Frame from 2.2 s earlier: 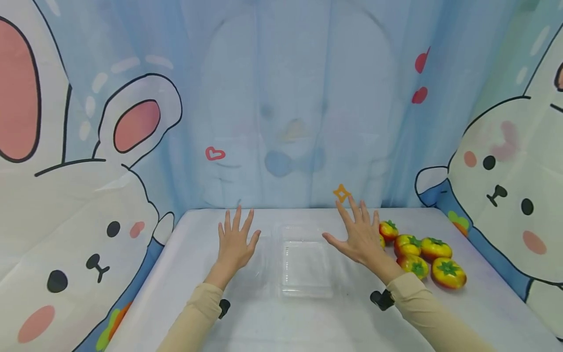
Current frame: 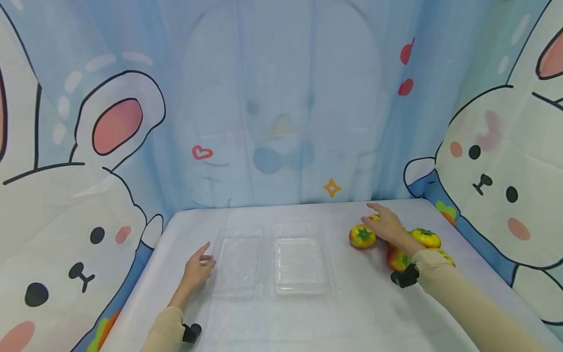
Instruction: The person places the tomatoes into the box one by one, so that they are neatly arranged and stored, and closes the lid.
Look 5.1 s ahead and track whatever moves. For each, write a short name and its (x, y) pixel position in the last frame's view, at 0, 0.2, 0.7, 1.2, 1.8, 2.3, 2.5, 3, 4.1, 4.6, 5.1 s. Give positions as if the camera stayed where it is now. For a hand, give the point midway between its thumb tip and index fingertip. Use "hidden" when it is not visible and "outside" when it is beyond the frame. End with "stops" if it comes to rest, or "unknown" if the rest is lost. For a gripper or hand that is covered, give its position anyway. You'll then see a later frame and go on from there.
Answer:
yellow-red tomato: (362, 237) (362, 237) (361, 235) (360, 236) (358, 236) (354, 234) (352, 228) (321, 216) (289, 242) (286, 244) (284, 243)
right hand: (377, 211) (382, 215) (378, 227) (379, 226) (378, 227) (374, 225) (372, 219) (344, 208) (309, 234) (305, 236) (304, 233)

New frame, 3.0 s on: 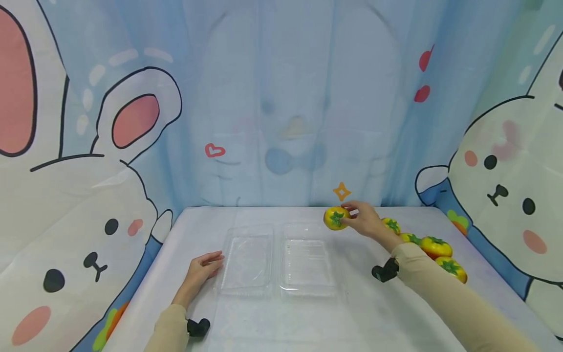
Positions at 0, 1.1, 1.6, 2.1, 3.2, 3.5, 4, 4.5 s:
yellow-red tomato: (336, 218) (301, 243) (298, 246) (296, 244) (294, 240) stops
right hand: (354, 212) (318, 237) (314, 238) (313, 235) (314, 231) (314, 232) (309, 228) (309, 229)

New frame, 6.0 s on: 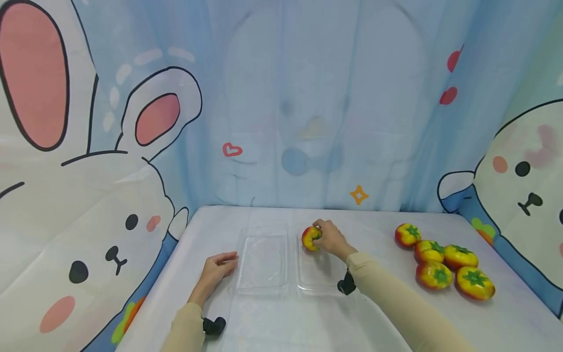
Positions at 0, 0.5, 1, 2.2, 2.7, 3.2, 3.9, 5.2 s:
right hand: (329, 232) (326, 233) (327, 232) (327, 232) (328, 233) (333, 230) (393, 223) unknown

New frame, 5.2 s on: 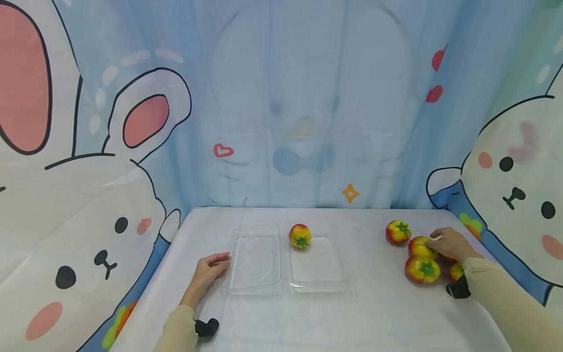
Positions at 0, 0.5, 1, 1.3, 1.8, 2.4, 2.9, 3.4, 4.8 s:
yellow-red tomato: (422, 248) (416, 245) (412, 243) (410, 241) (388, 230) (343, 223) (316, 236) (305, 244) (302, 248)

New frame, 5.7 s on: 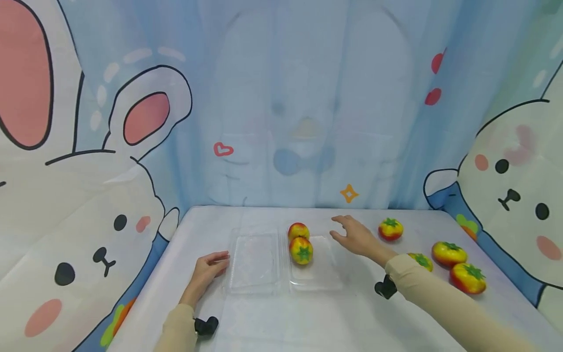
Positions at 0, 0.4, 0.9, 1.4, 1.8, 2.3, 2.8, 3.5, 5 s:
yellow-red tomato: (419, 263) (419, 263) (419, 263) (435, 270) (436, 269) (425, 262) (390, 245) (328, 246) (303, 268)
right hand: (345, 226) (388, 240) (428, 253) (439, 259) (445, 263) (435, 254) (403, 238) (344, 239) (318, 261)

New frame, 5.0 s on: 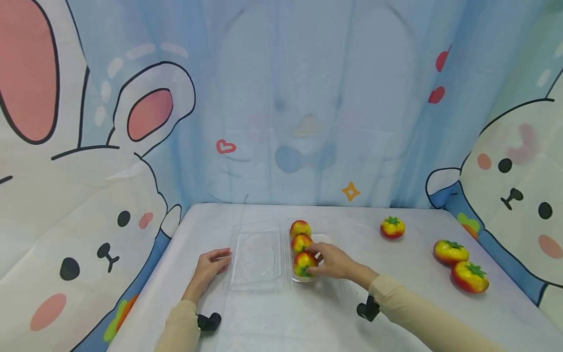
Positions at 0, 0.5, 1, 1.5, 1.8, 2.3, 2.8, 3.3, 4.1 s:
right hand: (320, 259) (328, 252) (359, 231) (405, 221) (416, 223) (418, 225) (413, 227) (417, 222) (403, 223)

